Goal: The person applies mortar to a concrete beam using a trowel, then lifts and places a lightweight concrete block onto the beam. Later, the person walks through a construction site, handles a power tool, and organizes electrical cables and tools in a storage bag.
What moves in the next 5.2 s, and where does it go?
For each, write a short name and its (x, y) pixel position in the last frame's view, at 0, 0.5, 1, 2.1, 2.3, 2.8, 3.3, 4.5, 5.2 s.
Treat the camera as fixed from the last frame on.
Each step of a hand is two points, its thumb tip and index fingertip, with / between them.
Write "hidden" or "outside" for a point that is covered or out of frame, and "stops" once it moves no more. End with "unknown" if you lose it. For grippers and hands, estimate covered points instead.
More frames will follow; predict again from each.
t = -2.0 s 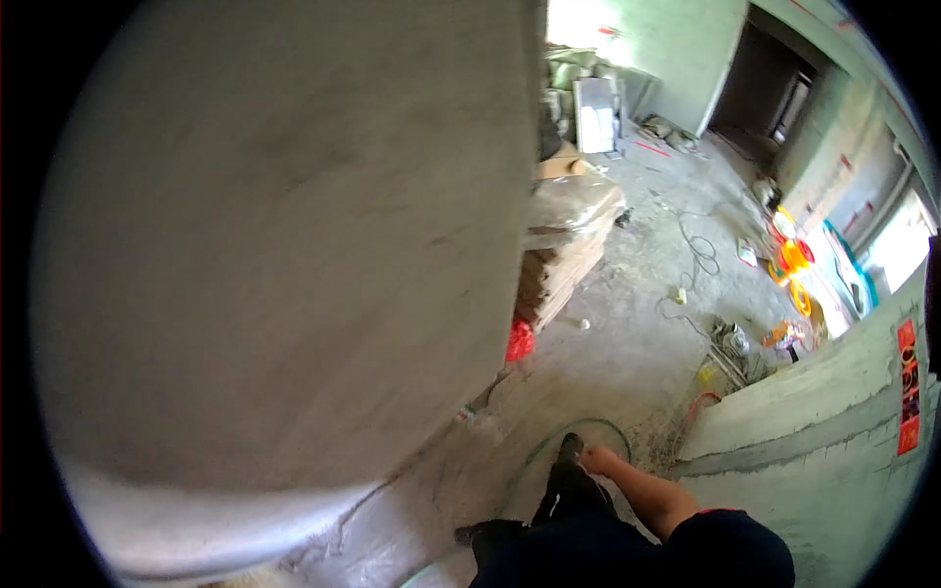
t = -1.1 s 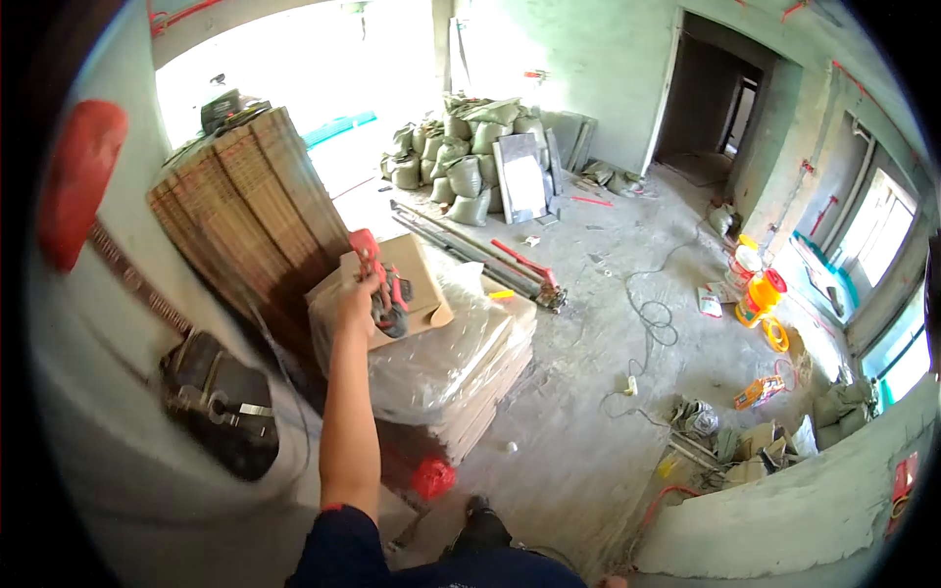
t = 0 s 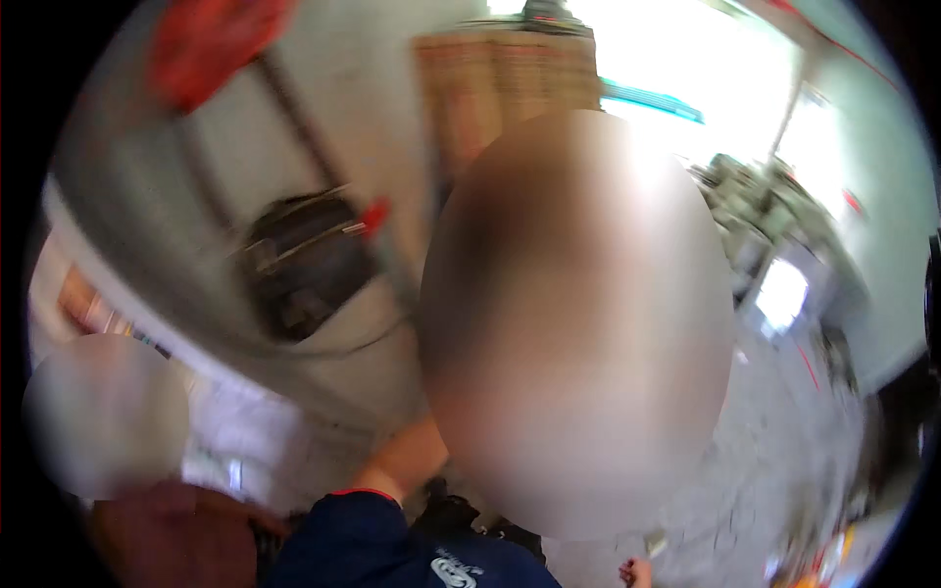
left hand: (556, 353)/(546, 336) (378, 545)/(378, 549) (311, 463)/(315, 464) (183, 478)/(188, 484) (139, 433)/(142, 434) (159, 432)/(165, 434) (129, 411)/(130, 412) (97, 394)/(99, 396) (95, 407)/(97, 410)
right hand: (631, 561)/(625, 563) (476, 499)/(486, 503) (338, 456)/(349, 449) (207, 387)/(215, 387) (202, 373)/(208, 374) (158, 352)/(161, 353) (128, 350)/(139, 351) (109, 351)/(112, 350) (94, 363)/(95, 362)

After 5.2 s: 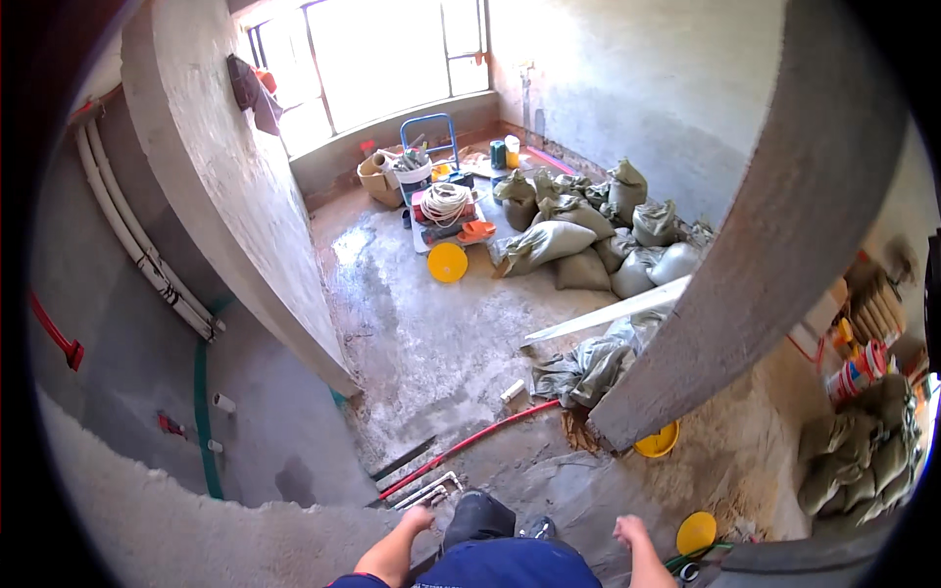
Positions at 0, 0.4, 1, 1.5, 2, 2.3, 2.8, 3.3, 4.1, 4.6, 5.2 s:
pink plastic toolbox: hidden hidden (470, 212) (470, 212) (470, 212) (470, 212) (461, 212) (459, 212) (456, 208) (453, 202) (452, 198)
left hand: (437, 516)/(429, 518) (415, 475)/(415, 483) (408, 300)/(407, 306) (393, 281)/(391, 280) (406, 207)/(403, 209) (437, 192)/(436, 188) (460, 202)/(456, 189) (466, 206)/(472, 196) (469, 200)/(472, 200) (461, 193)/(467, 193) (457, 188)/(464, 187)
right hand: (618, 523)/(617, 530) (585, 424)/(585, 430) (520, 339)/(519, 346) (493, 211)/(493, 215) (467, 254)/(470, 258) (461, 228)/(465, 231) (467, 206)/(475, 215) (473, 209)/(473, 216) (459, 215)/(458, 217) (448, 200)/(449, 200) (464, 205)/(470, 203)

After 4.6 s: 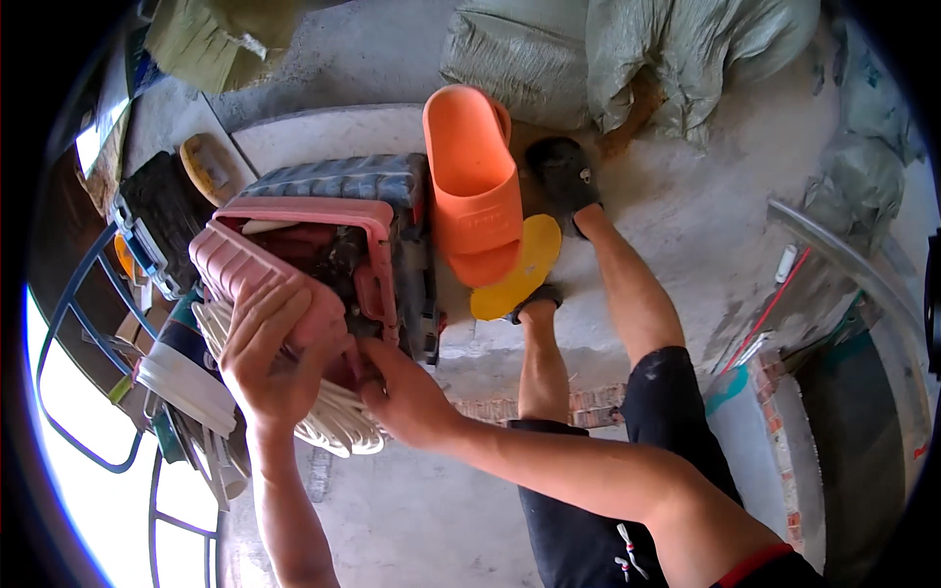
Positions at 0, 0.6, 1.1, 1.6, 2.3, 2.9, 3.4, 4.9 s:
pink plastic toolbox: (301, 279) (293, 301) (285, 306) (291, 300) (306, 290) (316, 263) (336, 255) (403, 60)
coil of white electrical cable: (324, 412) (318, 429) (315, 437) (312, 438) (310, 429) (313, 431) (318, 429) (287, 363)
black charger with thin cord: hidden hidden hidden hidden (337, 334) (406, 333) (466, 330) (328, 261)
left hand: (321, 333)/(303, 297) (298, 368)/(278, 334) (287, 378)/(264, 343) (283, 378)/(261, 340) (286, 367)/(266, 335) (283, 361)/(269, 326) (301, 346)/(290, 318) (374, 397)/(352, 406)
right hand: (368, 376)/(358, 359) (361, 272)/(333, 234) (305, 291)/(308, 270) (321, 316)/(319, 312) (392, 385)/(379, 368) (347, 308)/(335, 264) (480, 340)/(494, 291) (272, 248)/(292, 240)

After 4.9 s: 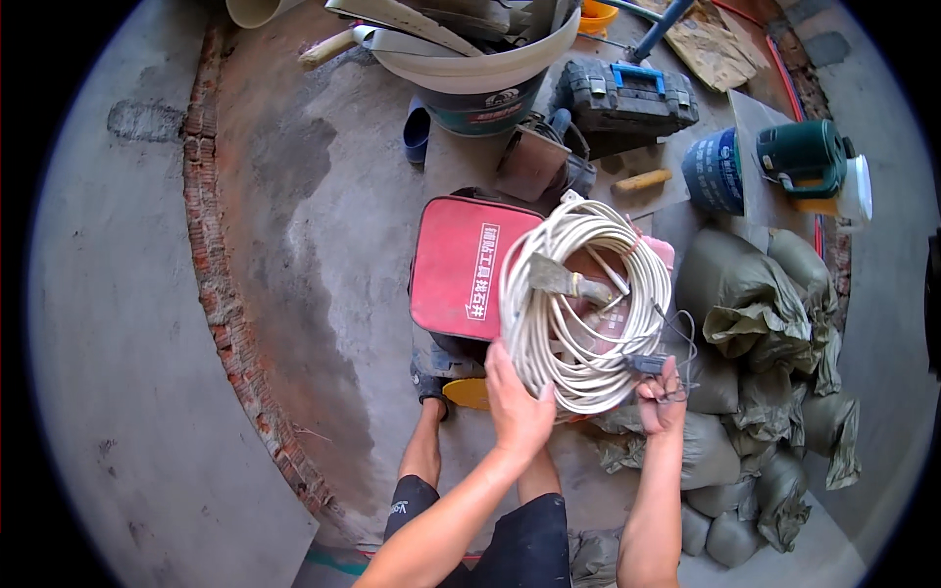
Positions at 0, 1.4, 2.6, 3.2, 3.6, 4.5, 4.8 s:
black charger with thin cord: (648, 366) (662, 322) hidden (642, 327) stops
red zippered tool case: (468, 268) (468, 268) (445, 256) (447, 281) (444, 284) (419, 282) (427, 286)
left hand: (548, 383)/(502, 342) (385, 272)/(403, 268) (409, 282)/(410, 277) (406, 344)/(411, 340) (427, 230)/(428, 229) (394, 234)/(408, 240) (425, 286)/(427, 272)
right hand: (680, 361)/(669, 358) (683, 353)/(694, 332) (475, 277)/(524, 203) (434, 300)/(483, 255) (434, 313)/(489, 267) (438, 356)/(467, 290) (467, 335)/(514, 279)

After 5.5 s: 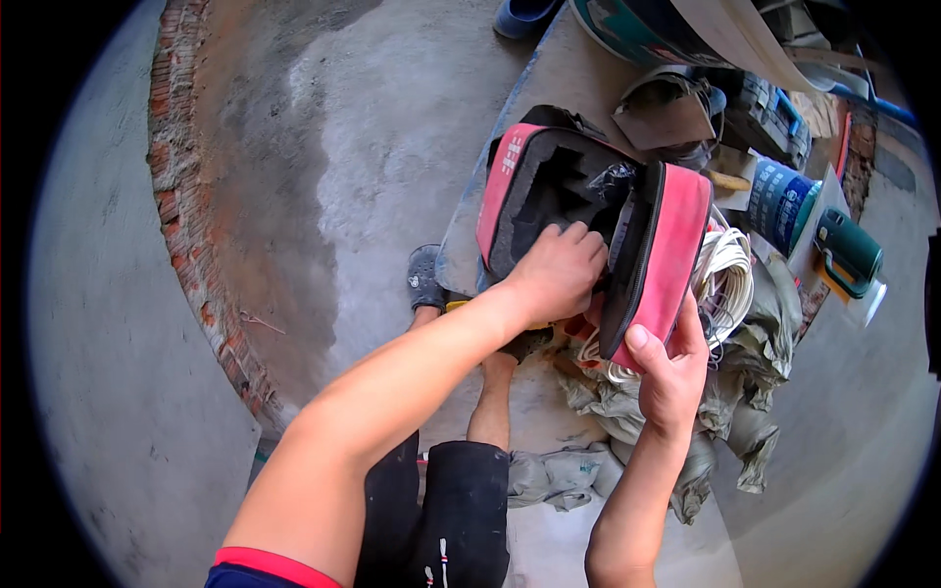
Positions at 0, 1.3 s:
left hand: (587, 290)/(593, 263) (520, 227)/(486, 197)
right hand: (635, 332)/(672, 272) (586, 329)/(603, 318)

